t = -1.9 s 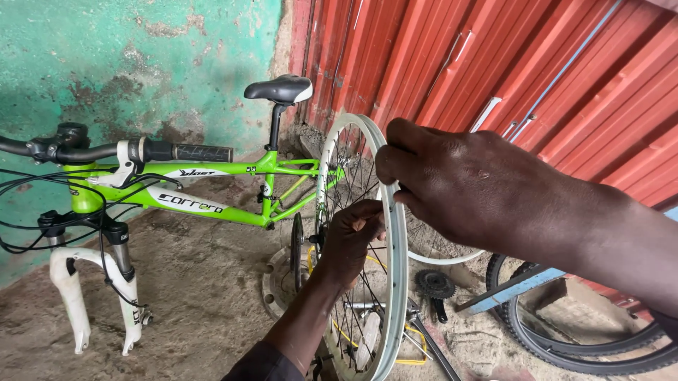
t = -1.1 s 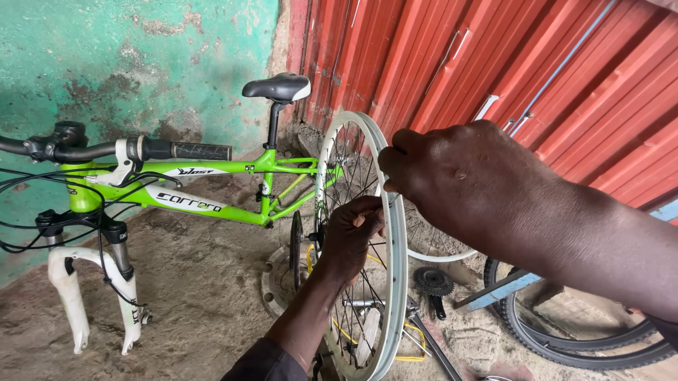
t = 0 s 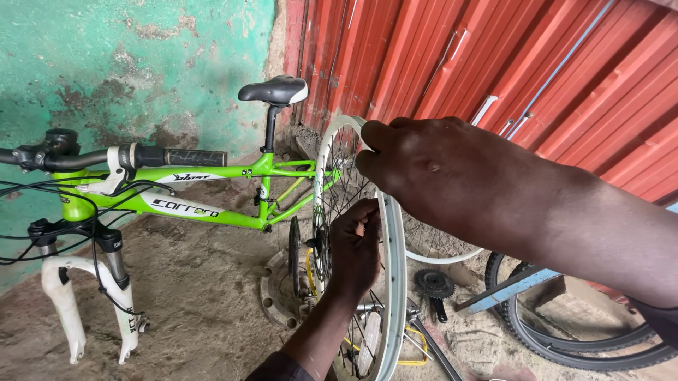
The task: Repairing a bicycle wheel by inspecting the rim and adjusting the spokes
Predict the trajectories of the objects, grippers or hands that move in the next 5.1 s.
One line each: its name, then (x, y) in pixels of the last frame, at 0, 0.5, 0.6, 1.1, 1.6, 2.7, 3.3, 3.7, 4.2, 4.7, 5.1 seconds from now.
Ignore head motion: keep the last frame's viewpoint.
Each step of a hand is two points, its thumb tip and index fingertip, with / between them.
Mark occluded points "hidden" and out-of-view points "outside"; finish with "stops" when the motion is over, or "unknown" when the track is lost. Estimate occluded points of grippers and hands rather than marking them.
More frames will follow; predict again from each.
left hand: (381, 215)/(393, 208) (381, 215)/(394, 214) (381, 215)/(395, 213) (382, 214)/(398, 212) (381, 215)/(396, 211) (377, 211)/(393, 209) (373, 217)/(377, 204) (376, 216)/(377, 207) (376, 214)/(375, 210) (373, 215)/(380, 209) (378, 219)/(376, 205)
right hand: (402, 173)/(376, 159) (430, 177)/(401, 160) (419, 178)/(404, 171) (421, 177)/(403, 171) (399, 178)/(386, 160) (399, 162)/(385, 159) (366, 159)/(402, 153) (369, 161)/(389, 145) (380, 176)/(386, 163) (383, 185)/(365, 148) (426, 163)/(383, 150)

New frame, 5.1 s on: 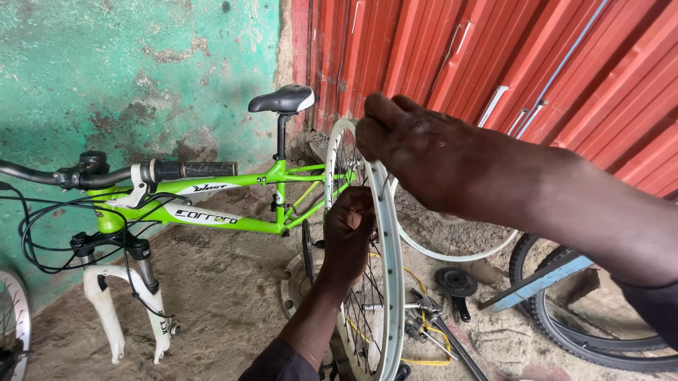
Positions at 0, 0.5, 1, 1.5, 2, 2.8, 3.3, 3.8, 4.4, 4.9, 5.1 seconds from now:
white bicycle wheel with black spokes and disc hub: (362, 254) (361, 256) (362, 254) (361, 252) (367, 241) (408, 292) (377, 300) (346, 255) (343, 256) (333, 258) (333, 256)
left hand: (381, 216)/(377, 202) (377, 214)/(378, 204) (381, 211)/(378, 212) (382, 208)/(380, 210) (371, 218)/(376, 210) outside (381, 380)/(398, 380) (351, 364)/(352, 356) outside/(358, 378) outside outside
right hand: (418, 157)/(376, 147) (397, 170)/(364, 165) (385, 159)/(360, 143) (386, 167)/(359, 165) (439, 158)/(438, 189) (400, 371)/(399, 352) (416, 340)/(423, 343) (378, 356)/(374, 335) (378, 368)/(366, 354) (379, 369)/(372, 358) (378, 368)/(369, 359)

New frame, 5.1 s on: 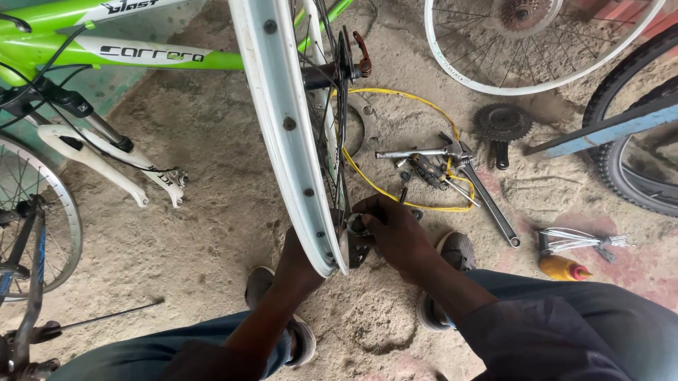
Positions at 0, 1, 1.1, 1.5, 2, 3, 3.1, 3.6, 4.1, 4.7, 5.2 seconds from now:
white bicycle wheel with black spokes and disc hub: (302, 87) (298, 89) (299, 89) (299, 88) (310, 74) (318, 75) (317, 77) (314, 68) (315, 73) stops
left hand: (343, 244)/(337, 236) (349, 258)/(339, 248) (349, 256)/(338, 246) (348, 249)/(336, 239) (347, 233)/(332, 223) (326, 223)/(330, 220) (324, 220)/(332, 224) (340, 229)/(331, 226) (345, 233)/(333, 223) (350, 239)/(335, 217) (354, 231)/(346, 218)
right hand: (362, 219)/(354, 210) (352, 218)/(345, 206) (352, 221)/(345, 207) (355, 217)/(347, 210) (356, 223)/(342, 216) (340, 229)/(340, 223) (343, 226)/(341, 224) (352, 225)/(343, 217) (356, 226)/(343, 216) (355, 221)/(340, 213) (363, 219)/(349, 216)

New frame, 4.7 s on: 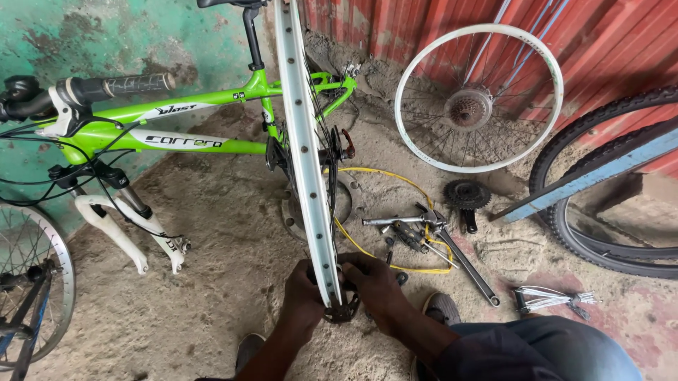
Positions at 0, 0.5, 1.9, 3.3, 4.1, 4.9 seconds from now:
left hand: (342, 287)/(329, 270) (345, 279)/(339, 269) (340, 276)/(338, 272) (344, 270)/(337, 267) (340, 270)/(330, 265) (340, 276)/(334, 271)

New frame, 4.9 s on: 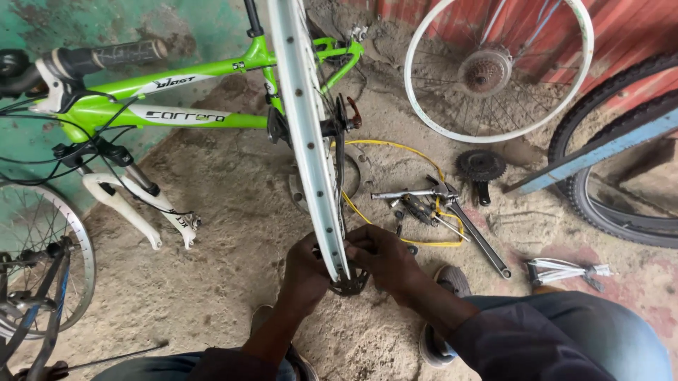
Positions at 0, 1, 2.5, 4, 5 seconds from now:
white bicycle wheel with black spokes and disc hub: (312, 129) (322, 130) (344, 123) (331, 125) (330, 128)
left hand: (348, 253)/(341, 249) (344, 254)/(346, 261) (351, 240)/(341, 235) (338, 242)/(335, 238) (340, 239)/(337, 239)
right hand: (350, 256)/(346, 247) (358, 259)/(353, 250) (343, 254)/(344, 248) (349, 233)/(345, 240) (343, 242)/(339, 237)

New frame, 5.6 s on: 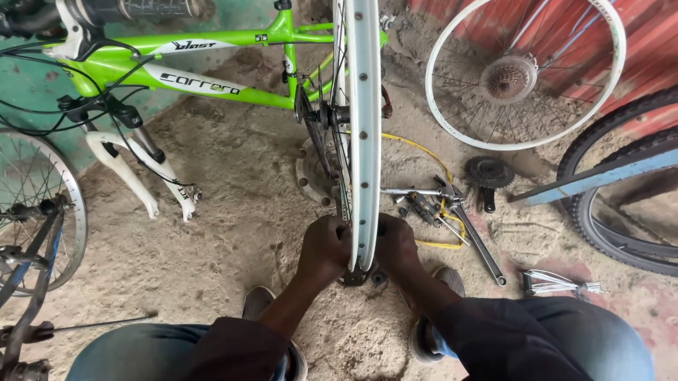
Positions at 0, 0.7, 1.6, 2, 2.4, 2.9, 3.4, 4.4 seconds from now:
left hand: (351, 232)/(346, 241) (353, 235)/(351, 238) (353, 237)/(347, 231) (360, 235)/(355, 236) (360, 231)/(358, 237) (347, 232)/(343, 238) (342, 222)/(347, 223) (344, 233)/(346, 235)
right hand: (365, 234)/(365, 231) (354, 246)/(351, 230) (365, 237)/(359, 235) (364, 229)/(365, 232) (380, 219)/(379, 223) (369, 238)/(371, 240) (356, 242)/(360, 242) (366, 227)/(369, 228)

